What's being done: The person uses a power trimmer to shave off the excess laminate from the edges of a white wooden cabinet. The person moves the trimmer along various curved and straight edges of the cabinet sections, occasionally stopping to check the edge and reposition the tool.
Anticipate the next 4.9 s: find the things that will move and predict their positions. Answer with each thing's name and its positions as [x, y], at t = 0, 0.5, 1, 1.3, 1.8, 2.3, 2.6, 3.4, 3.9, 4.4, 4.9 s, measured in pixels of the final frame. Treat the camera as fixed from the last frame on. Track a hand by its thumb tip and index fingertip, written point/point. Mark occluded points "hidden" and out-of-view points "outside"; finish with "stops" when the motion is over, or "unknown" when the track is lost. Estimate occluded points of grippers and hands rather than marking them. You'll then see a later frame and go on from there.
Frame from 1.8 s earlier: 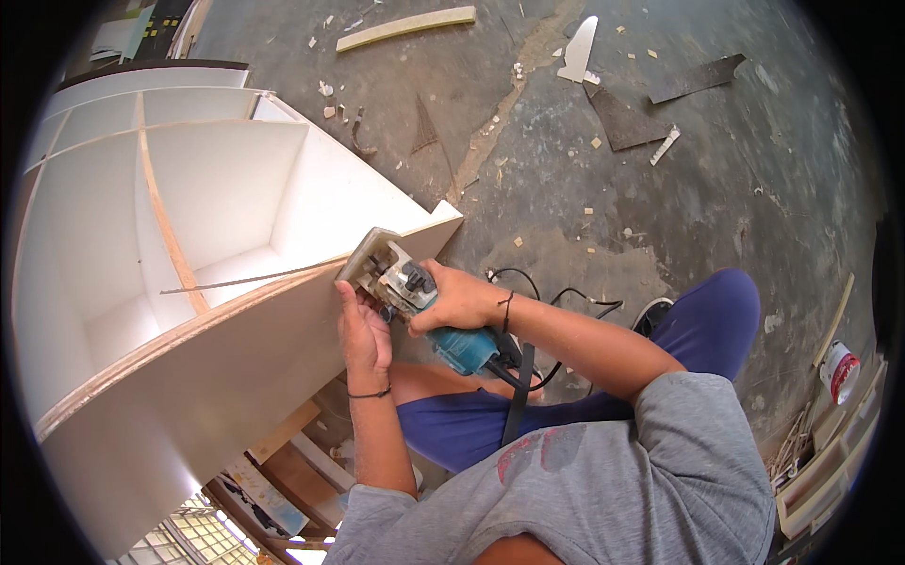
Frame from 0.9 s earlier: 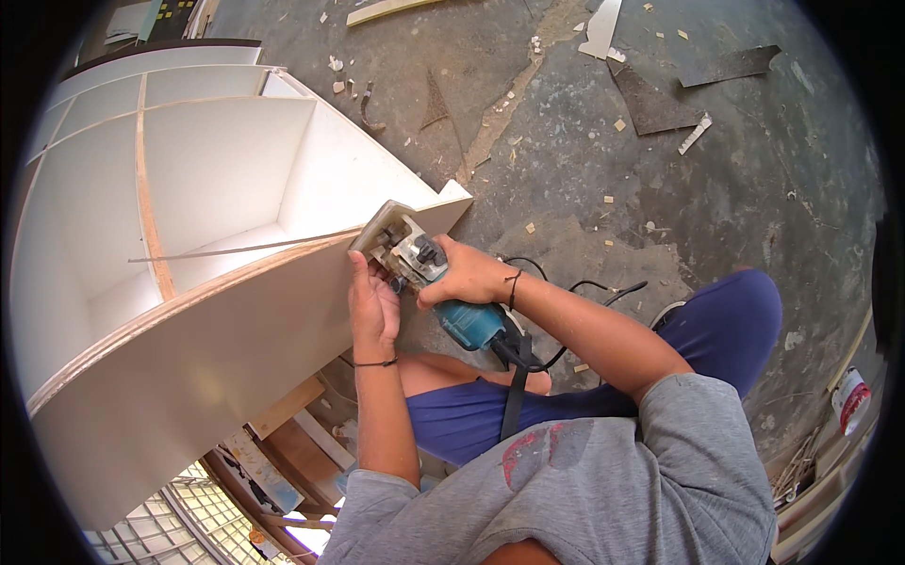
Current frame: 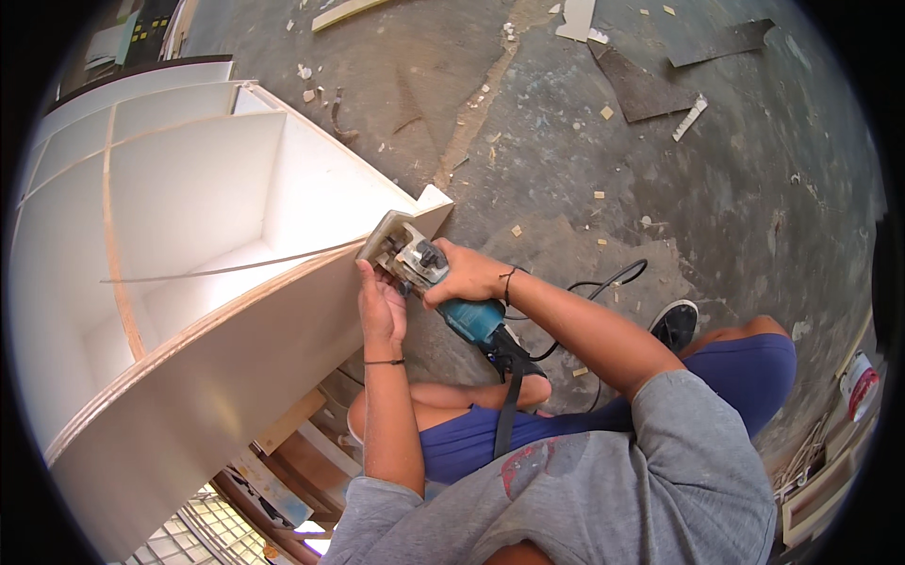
teal power trimmer: [444, 287] [455, 272] [462, 264] [468, 261] [476, 255] [480, 252] [483, 251] [485, 251] [486, 247] stops
left hand: [356, 260]/[385, 244] [376, 248]/[400, 234] [389, 241]/[411, 229] [396, 236]/[417, 228] [408, 231]/[427, 227] [414, 230]/[433, 225] [418, 229]/[438, 223] [423, 228]/[443, 222] [424, 225]/[444, 221] [426, 222]/[446, 218] [429, 220]/[450, 216]
right hand: [427, 303]/[432, 253] [440, 290]/[445, 244] [448, 281]/[448, 242] [454, 275]/[454, 239] [463, 268]/[465, 233] [469, 265]/[473, 229] [472, 264]/[479, 226] [475, 264]/[487, 231] [475, 262]/[486, 232] [475, 259]/[483, 227] [477, 258]/[485, 224]

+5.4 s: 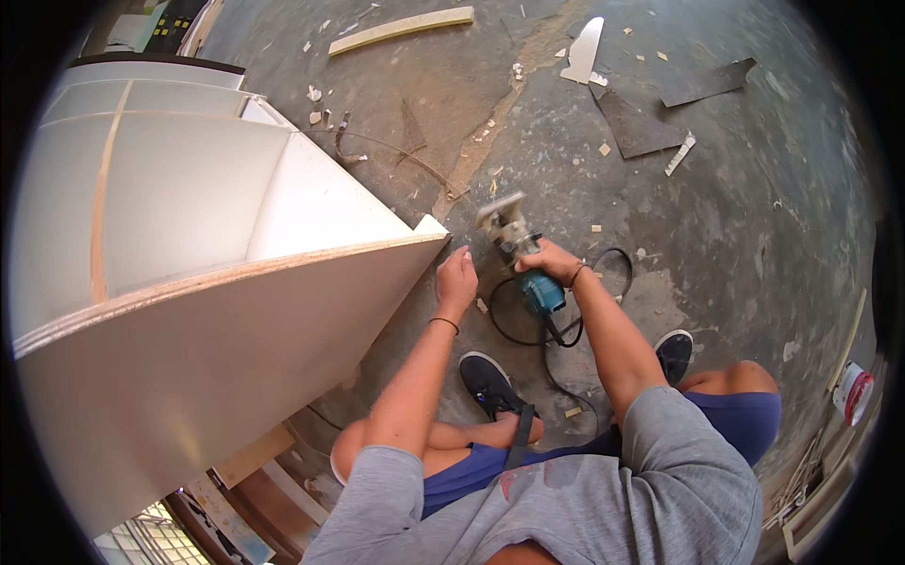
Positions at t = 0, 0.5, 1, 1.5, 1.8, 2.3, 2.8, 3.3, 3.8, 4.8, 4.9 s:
teal power trimmer: [525, 258] [570, 186] [583, 163] [579, 160] [578, 160] [570, 169] [849, 376] hidden hidden hidden hidden
black power cord: [615, 250] [615, 250] [615, 250] [615, 250] [615, 250] [615, 250] [615, 250] [615, 250] [615, 250] [781, 138] [767, 148]
left hand: [467, 253]/[468, 247] [437, 255]/[425, 240] [392, 280]/[382, 243] [271, 312]/[260, 286] [140, 355]/[129, 329] [129, 355]/[126, 354] [337, 555]/[326, 524] unknown
right hand: [518, 266]/[512, 251] [575, 189]/[554, 177] [602, 173]/[556, 164] [597, 170]/[554, 157] [594, 174]/[549, 155] [593, 191]/[540, 171] unknown

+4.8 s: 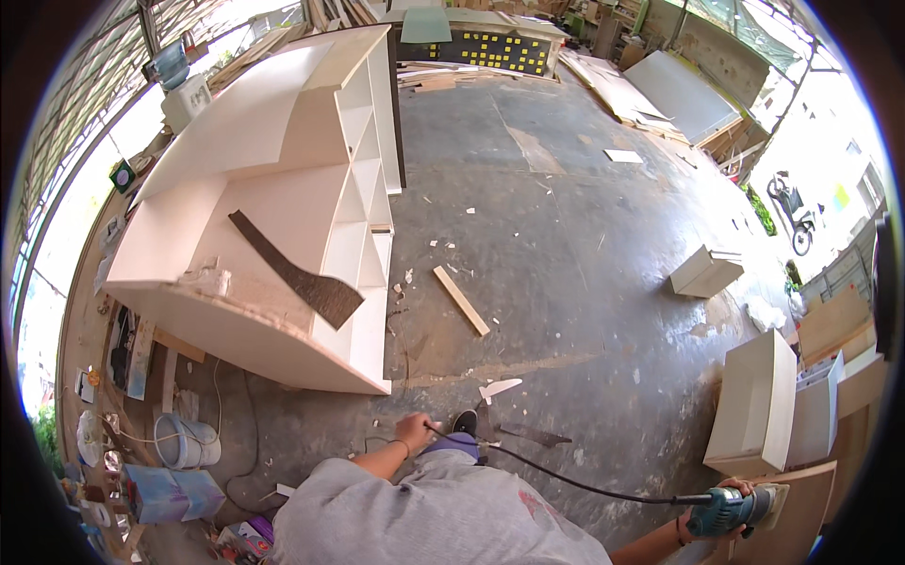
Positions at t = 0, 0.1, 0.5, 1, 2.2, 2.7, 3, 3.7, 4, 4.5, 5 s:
teal power trimmer: [734, 508] [745, 479] [749, 346] [711, 181] [525, 58] [524, 69] [533, 77] [553, 89] [555, 86] [567, 74] [559, 72]
black power cord: [530, 463] [523, 462] [556, 396] [593, 282] [536, 220] [581, 213] [618, 212] [645, 187] [644, 177] [643, 158] [641, 137]
white power strip: hidden hidden [302, 504] [302, 504] [302, 504] [532, 236] [540, 243] [544, 248] [560, 219] [588, 185] [580, 197]
left hand: [439, 424]/[427, 427] [427, 415]/[414, 421] [468, 370]/[453, 386] [534, 268]/[525, 292] [560, 220]/[573, 244] [614, 221]/[613, 226] [635, 209]/[643, 214] [654, 171]/[660, 168] [648, 168]/[652, 166] [643, 158]/[644, 160] [642, 147]/[642, 149]
right hand: [737, 528]/[753, 486] [752, 495]/[762, 453] [757, 358]/[755, 327] [719, 184]/[706, 168] [532, 53]/[512, 55] [531, 62]/[508, 65] [541, 69]/[516, 74] [555, 81]/[543, 92] [556, 77]/[544, 87] [569, 67]/[558, 74] [561, 65]/[552, 73]

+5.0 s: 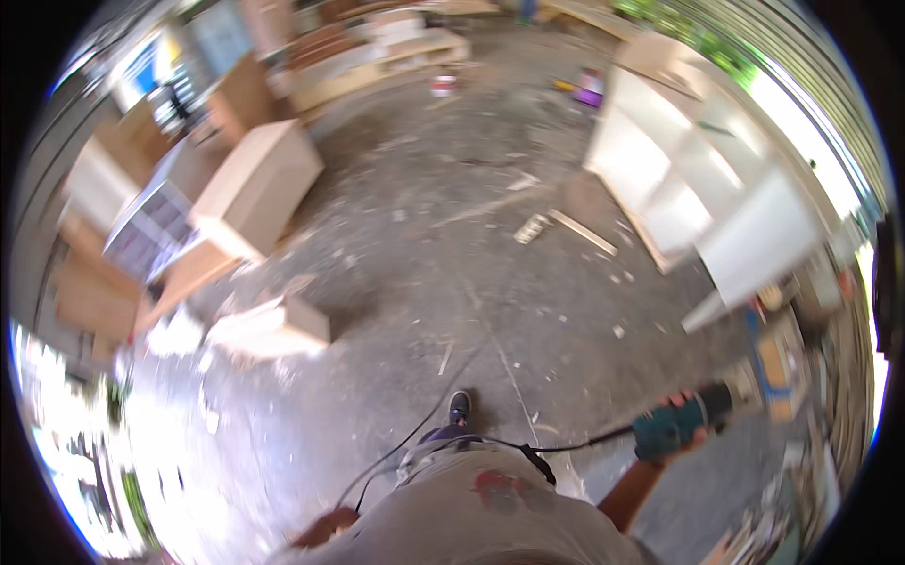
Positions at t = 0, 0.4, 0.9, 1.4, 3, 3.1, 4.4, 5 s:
teal power trimmer: [689, 415] [722, 507] [763, 503] [803, 454] [842, 310] [841, 308] [837, 263] [832, 244]
black power cord: [396, 449] [474, 395] [555, 356] [648, 289] stops
left hand: [368, 505]/[364, 512] [495, 455]/[488, 455] [602, 427]/[590, 418] [755, 383]/[742, 379] [814, 245]/[815, 241] [814, 245]/[816, 242] [818, 244]/[817, 240] [835, 234]/[826, 236]
right hand: [699, 435]/[699, 381] [727, 516]/[735, 474] [765, 516]/[770, 487] [807, 455]/[802, 443] [848, 304]/[838, 302] [848, 302]/[838, 301] [840, 267]/[831, 263] [833, 246]/[825, 241]

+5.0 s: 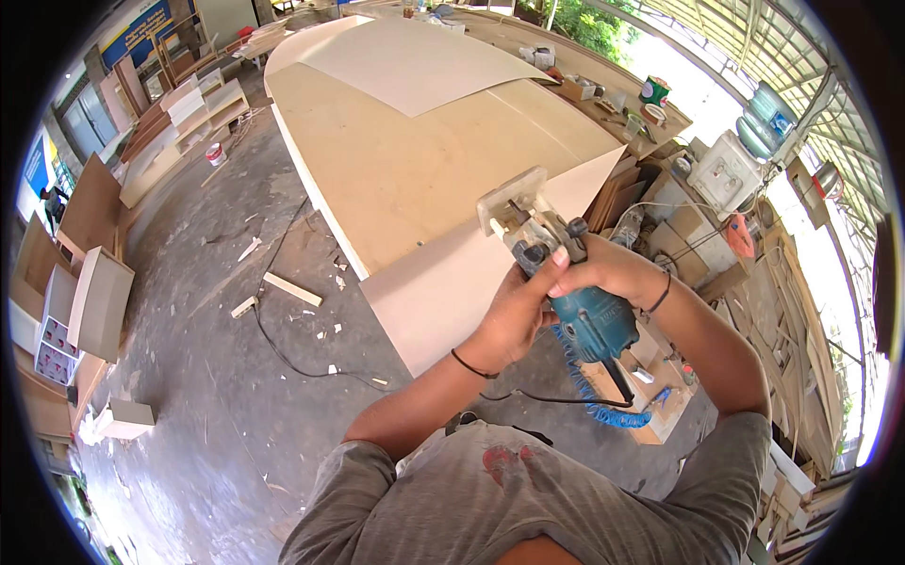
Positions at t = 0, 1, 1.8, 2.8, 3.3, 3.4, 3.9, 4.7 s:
teal power trimmer: [566, 275] [563, 278] [560, 280] [508, 297] [491, 311] [487, 313] [472, 325] [437, 343]
left hand: [560, 249]/[563, 247] [548, 244]/[556, 252] [540, 247]/[551, 252] [475, 263]/[508, 271] [454, 276]/[487, 281] [451, 279]/[486, 282] [437, 291]/[471, 291] [399, 313]/[434, 305]
right hand: [552, 288]/[538, 270] [546, 290]/[538, 270] [539, 288]/[531, 272] [485, 317]/[486, 286] [462, 331]/[470, 307] [458, 334]/[469, 315] [443, 346]/[455, 319] [410, 363]/[425, 332]

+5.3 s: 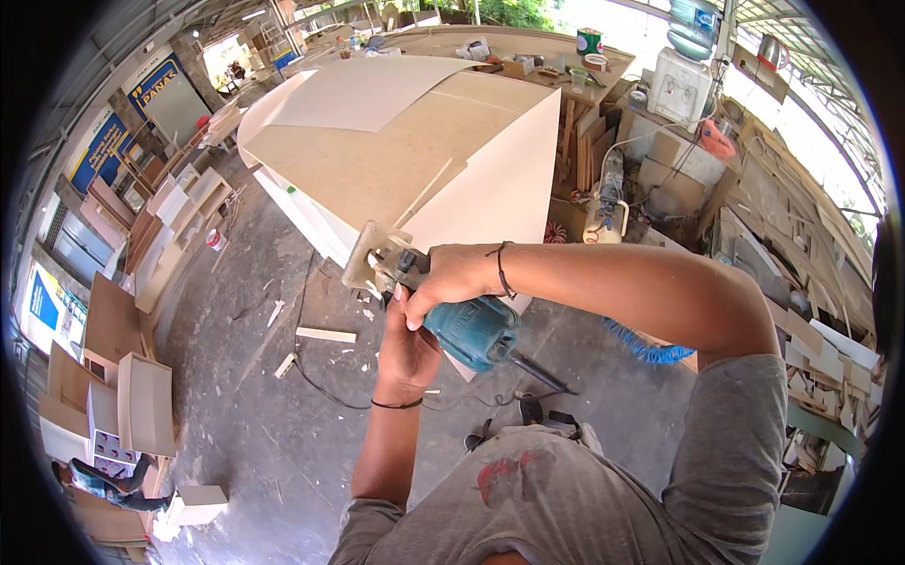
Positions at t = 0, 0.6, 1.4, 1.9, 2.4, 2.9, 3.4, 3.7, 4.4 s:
teal power trimmer: [436, 304] [451, 353] [669, 369] [690, 333] [681, 326] [626, 244] [544, 216] [536, 213] [534, 215]
short thin laminate offcut: [424, 191] [424, 191] [389, 198] [375, 204] hidden hidden hidden hidden hidden
left hand: [387, 288]/[424, 276] [427, 359]/[439, 340] [394, 221]/[382, 209] [325, 199]/[320, 197] [363, 227]/[362, 225] [558, 304]/[523, 279] [524, 195]/[527, 199] stops
right hand: [411, 327]/[430, 312] [438, 385]/[419, 353] [683, 358]/[649, 363] [703, 325]/[676, 331] [692, 314]/[667, 322] [631, 257]/[608, 242] [541, 234]/[528, 195] [536, 234]/[525, 192] [530, 231]/[534, 193]

